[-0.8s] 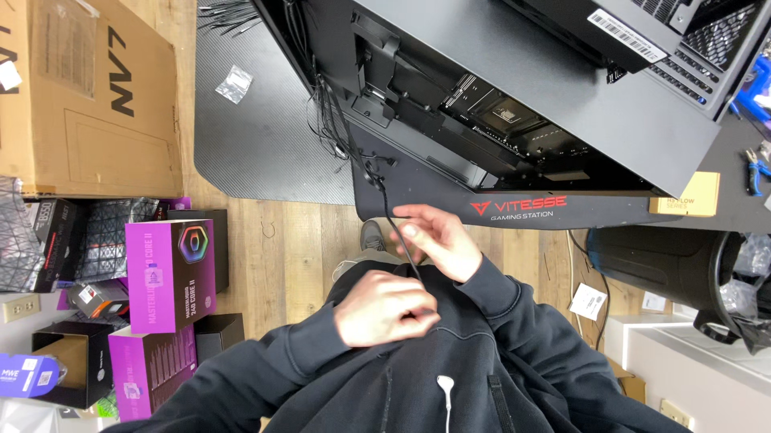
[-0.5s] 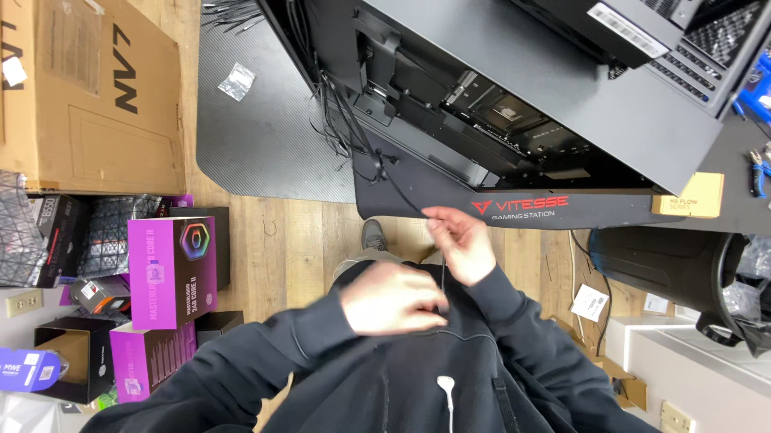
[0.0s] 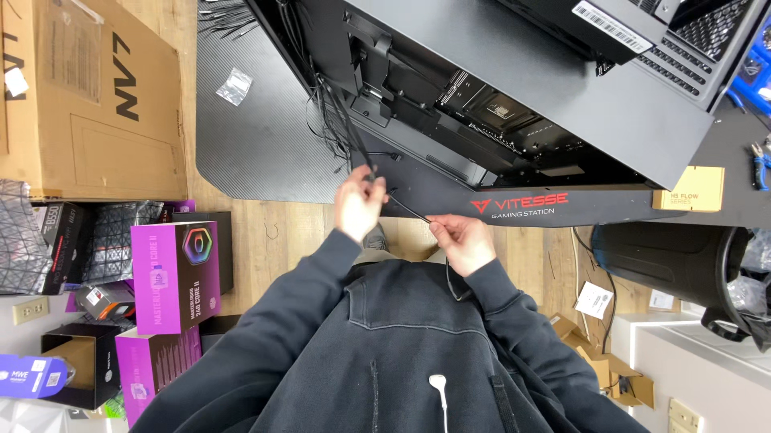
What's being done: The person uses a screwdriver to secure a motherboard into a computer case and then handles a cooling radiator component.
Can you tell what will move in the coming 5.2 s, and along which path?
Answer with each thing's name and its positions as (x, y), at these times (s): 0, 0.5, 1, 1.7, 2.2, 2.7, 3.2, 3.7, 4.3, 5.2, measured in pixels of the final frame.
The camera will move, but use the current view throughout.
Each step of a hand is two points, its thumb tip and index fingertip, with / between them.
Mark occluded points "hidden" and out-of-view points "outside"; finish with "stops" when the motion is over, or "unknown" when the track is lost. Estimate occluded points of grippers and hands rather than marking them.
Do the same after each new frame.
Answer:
long black cable: (410, 210) (413, 192) (410, 192) (407, 198) (411, 207) (403, 209) (422, 212) (410, 212) (431, 212) (470, 223)
black cable with blue USB connector: (359, 147) (310, 158) (306, 148) (341, 156) stops
thin black wire lead: hidden (327, 147) (327, 147) (317, 193) (299, 184) (334, 194) stops
left hand: (384, 184)/(381, 174) (313, 191)/(315, 196) (295, 184)/(294, 189) (349, 241)/(345, 227) (256, 224)/(251, 233) (388, 157)/(394, 166) (405, 225)/(414, 214) (466, 263)/(476, 258) (488, 256)/(486, 253) (449, 221)/(459, 212)
right hand: (431, 225)/(424, 220) (445, 218)/(440, 213) (444, 219)/(439, 213) (437, 225)/(432, 218) (429, 230)/(424, 223) (421, 234)/(416, 227) (449, 244)/(442, 238) (500, 258)/(472, 252) (513, 260)/(507, 249) (522, 247)/(516, 243)

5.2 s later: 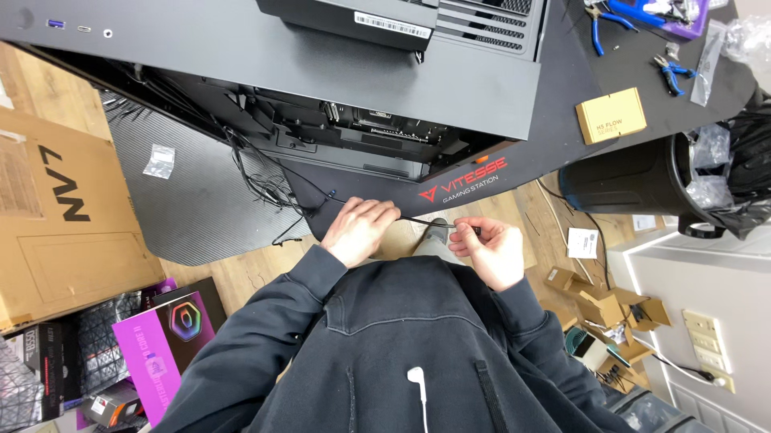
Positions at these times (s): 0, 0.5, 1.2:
long black cable: (407, 219) (410, 202) (403, 217)
left hand: (390, 224)/(396, 212) (383, 204)/(399, 193) (393, 223)/(394, 221)
right hand: (459, 226)/(454, 224) (456, 231)/(452, 228) (424, 219)/(420, 203)

